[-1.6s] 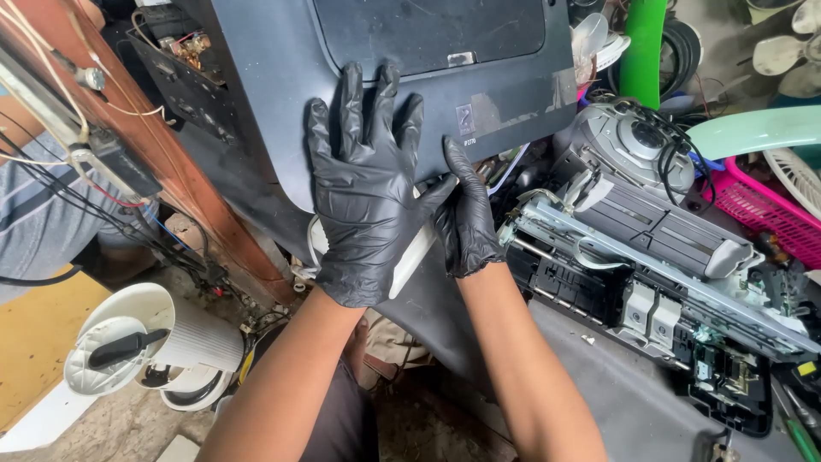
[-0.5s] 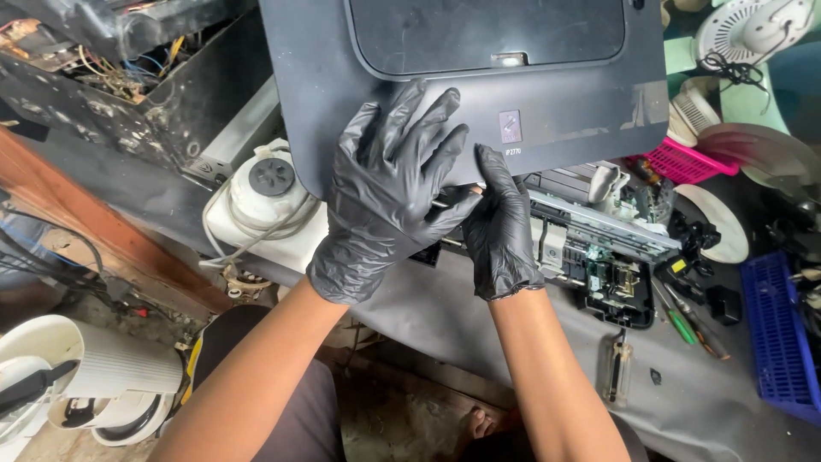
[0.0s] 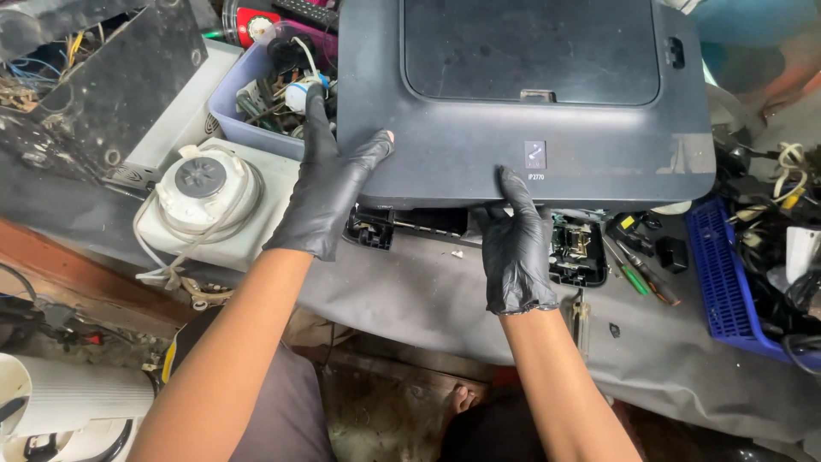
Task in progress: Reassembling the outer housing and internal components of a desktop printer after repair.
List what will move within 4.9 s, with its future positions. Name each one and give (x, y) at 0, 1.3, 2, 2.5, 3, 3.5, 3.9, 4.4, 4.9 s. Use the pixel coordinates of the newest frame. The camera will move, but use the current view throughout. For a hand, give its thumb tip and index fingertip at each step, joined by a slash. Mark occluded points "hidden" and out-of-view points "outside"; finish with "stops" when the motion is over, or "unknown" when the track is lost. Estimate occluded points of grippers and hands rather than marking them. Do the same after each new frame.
dark gray printer housing with hinged lids: (526, 92) (518, 135) (507, 152) (508, 156) (504, 161) (496, 168) (496, 168) (490, 172) (499, 171)
left hand: (390, 134)/(325, 80) (362, 132)/(356, 118) (356, 132)/(346, 121) (356, 136)/(349, 129) (373, 138)/(367, 131) (459, 261)/(471, 186) (465, 206)/(500, 194) (477, 261)/(519, 212) (488, 220)/(536, 207)
right hand: (502, 175)/(528, 182) (580, 232)/(550, 236) (611, 248)/(564, 269) (591, 253)/(572, 288) (588, 252)/(564, 280) (581, 250)/(554, 270) (653, 249)/(623, 277) (649, 216)/(646, 206) (653, 228)/(653, 222)

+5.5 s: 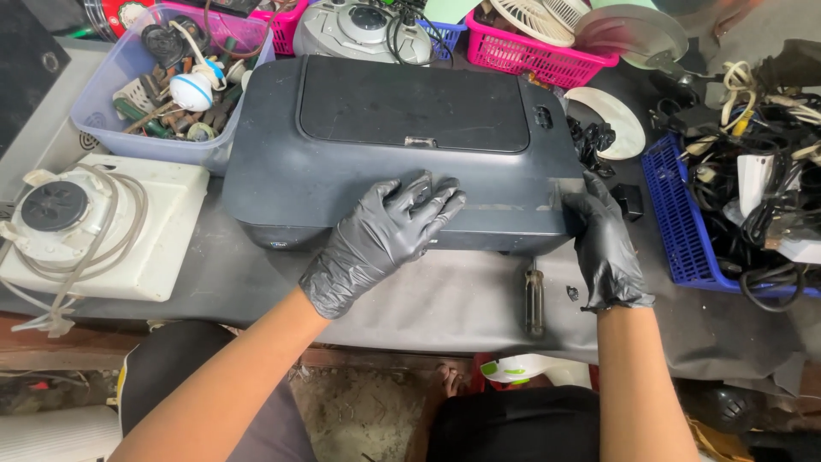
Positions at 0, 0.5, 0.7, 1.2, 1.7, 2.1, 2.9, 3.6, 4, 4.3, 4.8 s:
dark gray printer housing with hinged lids: (408, 151) (405, 150) (404, 149) (400, 150) (399, 144) (401, 141) (385, 134) (403, 135) (405, 147) stops
left hand: (412, 218)/(444, 195) (439, 277)/(450, 205) (374, 255)/(385, 171) (353, 256)/(346, 155) (383, 215)/(375, 152) (385, 219)/(382, 162) (378, 165)/(360, 99) (389, 177)/(381, 109) (390, 190)/(389, 116) (359, 169)/(361, 107) (382, 184)/(390, 127)
right hand: (565, 204)/(579, 172) (560, 191)/(573, 158) (486, 200)/(490, 165) (377, 242)/(368, 178) (430, 177)/(434, 146) (423, 135)/(416, 111) (418, 67)/(414, 55) (441, 38)/(444, 30) (379, 160)/(381, 134) (406, 246)/(376, 162) (397, 238)/(379, 187)

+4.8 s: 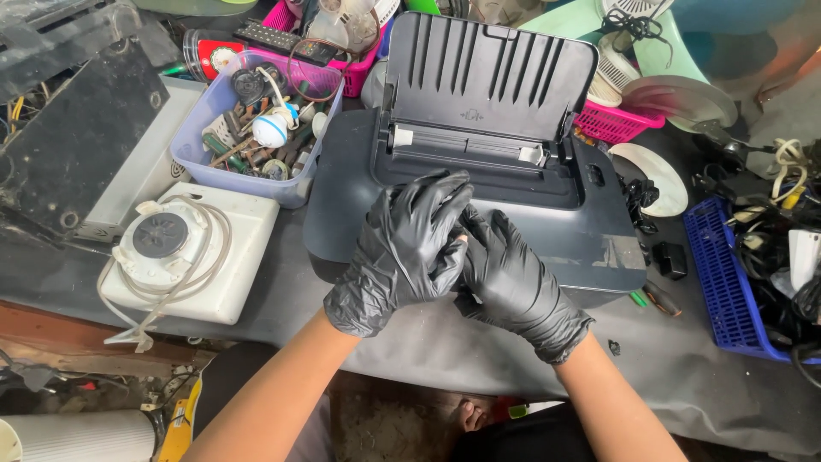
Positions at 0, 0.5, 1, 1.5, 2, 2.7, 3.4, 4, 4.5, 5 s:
left hand: (461, 242)/(476, 194) (459, 237)/(468, 189) (461, 242)/(465, 203) (459, 231)/(460, 192) (456, 245)/(464, 206) (445, 226)/(447, 212) (464, 234)/(453, 225) (450, 241)/(438, 229) (402, 218)/(409, 190) (355, 224)/(361, 184)
right hand: (461, 287)/(452, 241) (453, 289)/(450, 251) (444, 290)/(450, 254) (440, 287)/(451, 252) (480, 282)/(479, 238) (467, 294)/(480, 248) (459, 286)/(465, 251) (445, 270)/(466, 229) (453, 278)/(460, 253) (434, 267)/(423, 235)

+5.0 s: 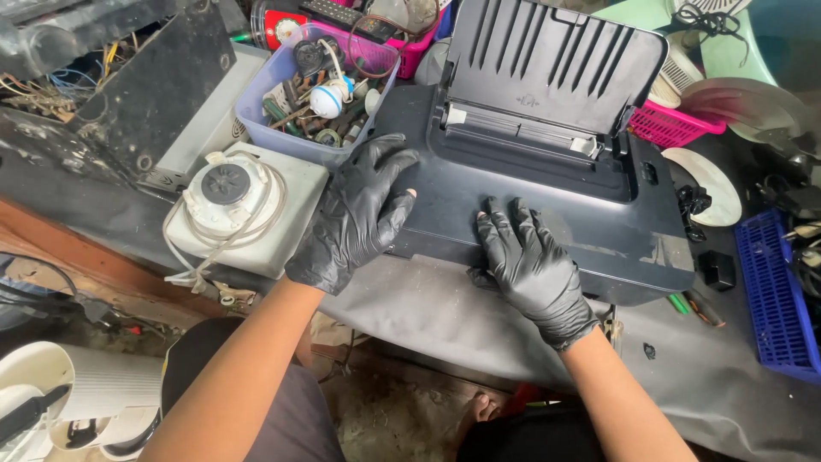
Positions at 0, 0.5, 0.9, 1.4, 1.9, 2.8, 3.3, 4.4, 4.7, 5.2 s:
dark gray printer housing with hinged lids: (523, 193) (524, 190) (532, 184) (546, 175) (550, 165) (524, 151) (522, 153) (506, 161) (508, 162) (501, 163)
left hand: (412, 191)/(422, 152) (381, 165)/(399, 130) (381, 146)/(377, 103) (375, 180)/(395, 158) (490, 217)/(480, 151) (529, 197)/(520, 136) (530, 201)/(521, 141) (590, 242)/(600, 177) (599, 253)/(609, 181) (593, 251)/(600, 186)
right hand: (485, 241)/(477, 208) (475, 248)/(472, 216) (474, 237)/(493, 187) (526, 160)/(565, 81) (549, 123)/(572, 35) outside (591, 9)/outside (616, 208)/(661, 186) (648, 212)/(683, 207) (638, 229)/(680, 219)

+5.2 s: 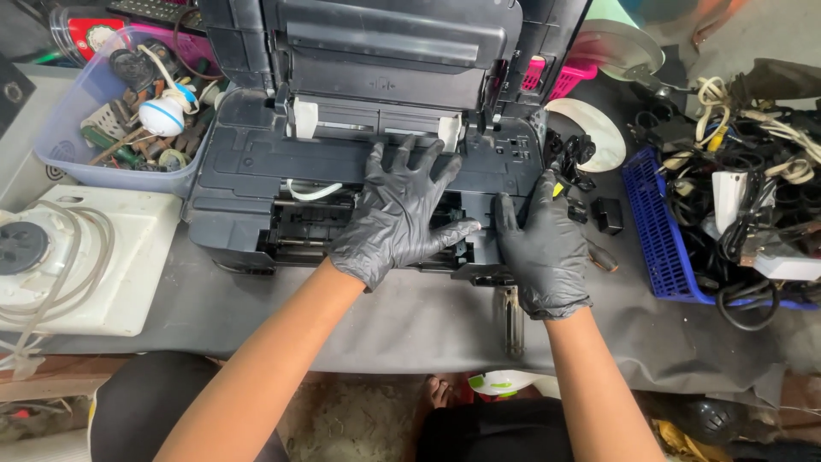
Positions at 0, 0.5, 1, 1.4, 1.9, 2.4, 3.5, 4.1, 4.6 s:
small black and clear plastic button assembly: hidden hidden hidden (583, 193) (600, 182) (552, 139) (534, 67) stops
left hand: (466, 230)/(462, 161) (502, 239)/(503, 161) (543, 281)/(547, 188) (551, 282)/(567, 198) (557, 280)/(571, 195) (557, 140)/(564, 133) (503, 98)/(504, 75) (505, 106)/(515, 66) (509, 120)/(527, 72)
right hand: (504, 199)/(549, 179) (497, 207)/(511, 164) (591, 211)/(588, 189) (565, 216)/(572, 192) (613, 187)/(608, 189) (568, 136)/(568, 132) (543, 67)/(555, 50) (529, 67)/(547, 56) (530, 69)/(552, 60)

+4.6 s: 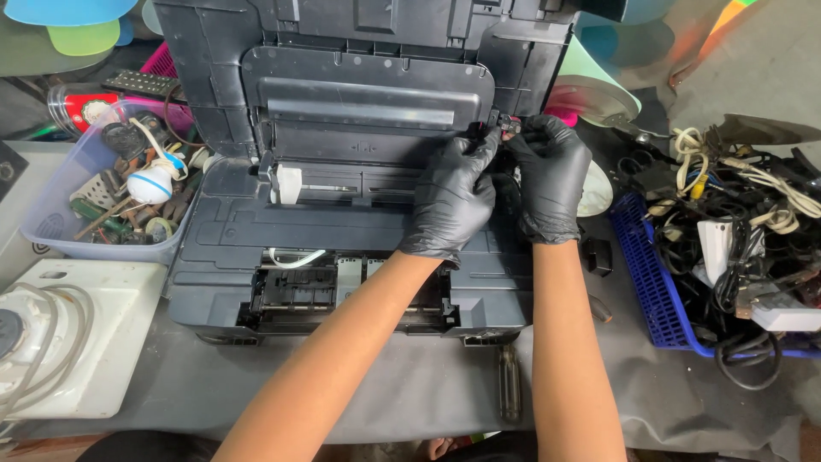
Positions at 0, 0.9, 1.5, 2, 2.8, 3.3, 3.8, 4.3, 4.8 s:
right hand: (505, 132)/(525, 124) (505, 137)/(520, 125) (512, 145)/(524, 127) (510, 144)/(536, 120) (502, 149)/(523, 115) (510, 149)/(525, 119) (511, 152)/(526, 122) (503, 145)/(526, 135) (502, 139)/(536, 126)

